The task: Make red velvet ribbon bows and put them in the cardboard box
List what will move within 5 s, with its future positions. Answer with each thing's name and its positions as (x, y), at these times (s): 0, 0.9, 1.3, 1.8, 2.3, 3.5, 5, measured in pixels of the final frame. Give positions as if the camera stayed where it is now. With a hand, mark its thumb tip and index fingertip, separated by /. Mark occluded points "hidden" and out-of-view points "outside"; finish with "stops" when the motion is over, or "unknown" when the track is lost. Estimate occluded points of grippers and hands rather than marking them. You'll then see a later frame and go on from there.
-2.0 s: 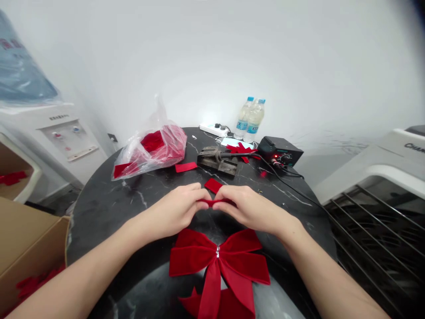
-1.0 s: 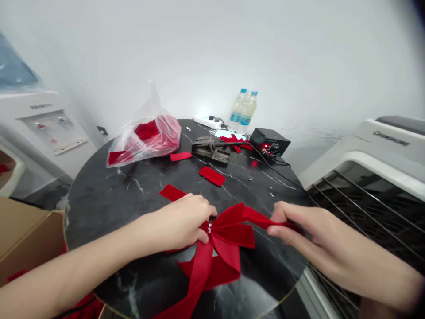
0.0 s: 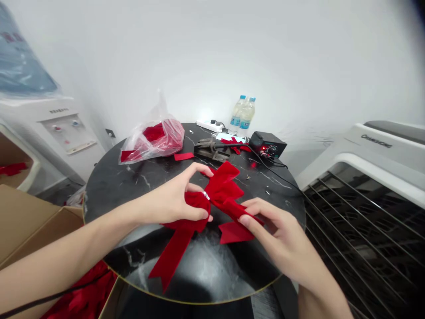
red velvet ribbon bow: (208, 199) (216, 196) (215, 196) (217, 199) (215, 204) (217, 208) (219, 216)
short red velvet strip: (235, 211) (218, 195) (215, 195) (217, 197) (215, 202) (218, 204) (220, 213)
left hand: (212, 215)/(212, 184) (216, 189)/(216, 193) (214, 193)/(206, 196) (216, 196)/(213, 194) (213, 205)/(215, 199) (213, 199)/(214, 199) (217, 208)/(213, 211)
right hand: (241, 214)/(240, 224) (216, 201)/(215, 215) (212, 200)/(211, 210) (221, 205)/(224, 209) (219, 210)/(224, 213) (219, 210)/(223, 222) (221, 213)/(230, 222)

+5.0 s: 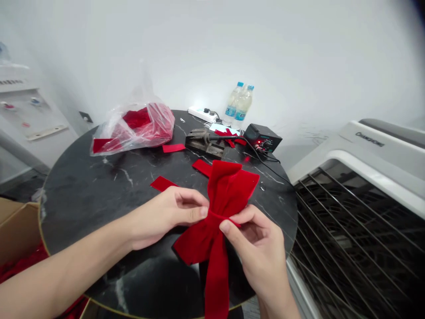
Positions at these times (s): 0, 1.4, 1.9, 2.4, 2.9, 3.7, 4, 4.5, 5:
red velvet ribbon bow: (216, 220) (210, 220) (199, 191) (205, 204) (204, 219) (202, 225) (203, 228) (202, 214) (202, 209)
short red velvet strip: (218, 218) hidden (212, 191) (214, 211) (206, 215) (203, 221) (202, 223) hidden hidden
left hand: (215, 212)/(209, 215) (214, 224)/(206, 223) (204, 188)/(204, 187) (213, 200)/(214, 203) (212, 217)/(207, 189) (210, 227)/(212, 193) (208, 230)/(212, 222) (207, 215)/(204, 217) (209, 213)/(205, 213)
right hand: (220, 219)/(230, 229) (225, 242)/(210, 239) (215, 301)/(197, 295) (234, 216)/(223, 211) (216, 222)/(212, 221) (210, 218)/(201, 220) (207, 220)/(200, 222) (213, 213)/(215, 218) (216, 212)/(214, 216)

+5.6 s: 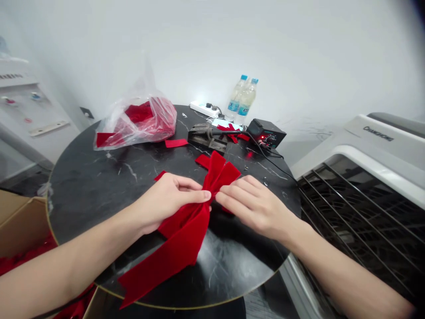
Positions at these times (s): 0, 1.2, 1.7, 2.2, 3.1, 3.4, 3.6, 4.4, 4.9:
red velvet ribbon bow: (208, 197) (203, 190) (206, 195) (203, 194) (202, 156) (203, 154) (216, 137) (219, 175) (207, 187)
short red velvet strip: (212, 197) (204, 187) (208, 193) (205, 192) (202, 154) (206, 153) (220, 136) (221, 174) (211, 186)
left hand: (212, 196)/(209, 195) (208, 193)/(201, 167) (206, 203)/(210, 189) (203, 199)/(204, 185) (207, 152)/(207, 148) (205, 154)/(209, 146) (220, 137)/(220, 133) (227, 169)/(223, 148) (216, 190)/(206, 190)
right hand: (225, 202)/(216, 199) (258, 262)/(248, 253) (215, 208)/(210, 210) (208, 223)/(204, 221) (239, 213)/(237, 214) (251, 213)/(247, 211) (267, 194)/(266, 194) (229, 184)/(218, 191) (244, 194)/(244, 195)

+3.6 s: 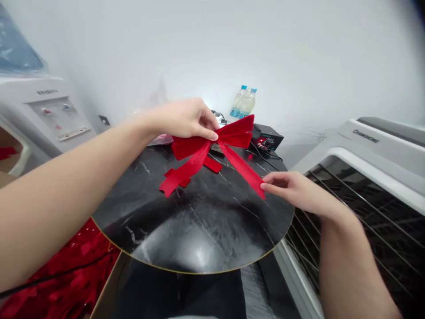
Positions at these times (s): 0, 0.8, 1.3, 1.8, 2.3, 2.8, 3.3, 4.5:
red velvet ribbon bow: (215, 139) (214, 166) (206, 176) (203, 182) (200, 181) (199, 183) (203, 178) (202, 188)
short red velvet strip: (217, 138) (216, 165) (208, 174) (205, 181) (202, 181) (202, 182) (204, 177) (204, 187)
left hand: (217, 139)/(218, 137) (219, 160)/(218, 147) (211, 176)/(205, 178) (207, 180)/(207, 181) (204, 179)/(205, 180) (204, 180)/(204, 179) (205, 174)/(207, 175) (207, 188)/(198, 175)
right hand: (258, 186)/(259, 188) (221, 172)/(214, 179) (236, 183)/(236, 184) (212, 185)/(209, 186) (209, 185)/(208, 186) (215, 185)/(209, 185) (206, 189)/(202, 196) (212, 185)/(205, 177)

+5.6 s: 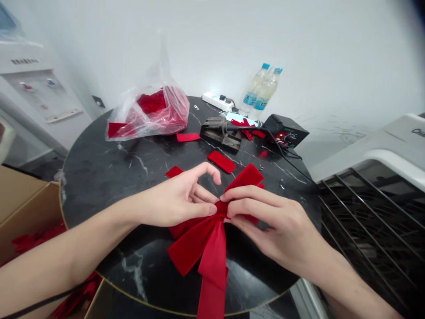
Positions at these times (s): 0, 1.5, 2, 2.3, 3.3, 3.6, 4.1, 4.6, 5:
red velvet ribbon bow: (219, 212) (219, 208) (218, 206) (219, 203) (214, 209) (213, 212) (213, 215) stops
short red velvet strip: (222, 210) (222, 209) (218, 203) (219, 201) (214, 205) (213, 206) (211, 207) stops
left hand: (222, 207)/(218, 189) (222, 207)/(213, 184) (221, 204)/(211, 184) (221, 200)/(209, 181) (214, 211)/(210, 189) (212, 212)/(211, 189) (214, 217)/(216, 190) (228, 223)/(220, 191) (224, 219)/(222, 194)
right hand: (233, 213)/(227, 219) (234, 221)/(225, 219) (235, 221)/(220, 216) (234, 217)/(225, 212) (229, 225)/(218, 217) (228, 215)/(216, 215) (219, 211)/(214, 212) (218, 207)/(213, 211) (220, 208)/(218, 214)

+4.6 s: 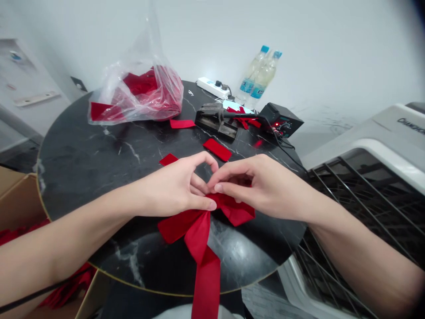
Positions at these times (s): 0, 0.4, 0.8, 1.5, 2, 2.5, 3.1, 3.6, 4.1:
red velvet ribbon bow: (211, 203) (209, 203) (208, 184) (211, 170) (210, 168) (213, 171) (211, 171) (206, 174) (206, 177)
short red velvet strip: (212, 197) (209, 197) (212, 183) (214, 169) (213, 167) (215, 171) (212, 172) (207, 174) (207, 177)
black soldering iron: (240, 115) (240, 115) (240, 115) (240, 115) (240, 115) (240, 115) (240, 115) (262, 109) (296, 188)
left hand: (227, 208)/(218, 177) (223, 205)/(220, 180) (222, 183)/(216, 167) (219, 168)/(207, 150) (215, 165)/(198, 151) (221, 169)/(210, 168) (213, 170)/(213, 172) (205, 176)/(210, 173) (205, 177)/(213, 177)
right hand: (216, 193)/(212, 197) (218, 194)/(216, 200) (226, 190)/(226, 187) (219, 187)/(217, 181) (214, 183)/(208, 184) (237, 222)/(238, 238) (239, 116)/(239, 118) (250, 110)/(255, 109) (268, 187)/(276, 175)

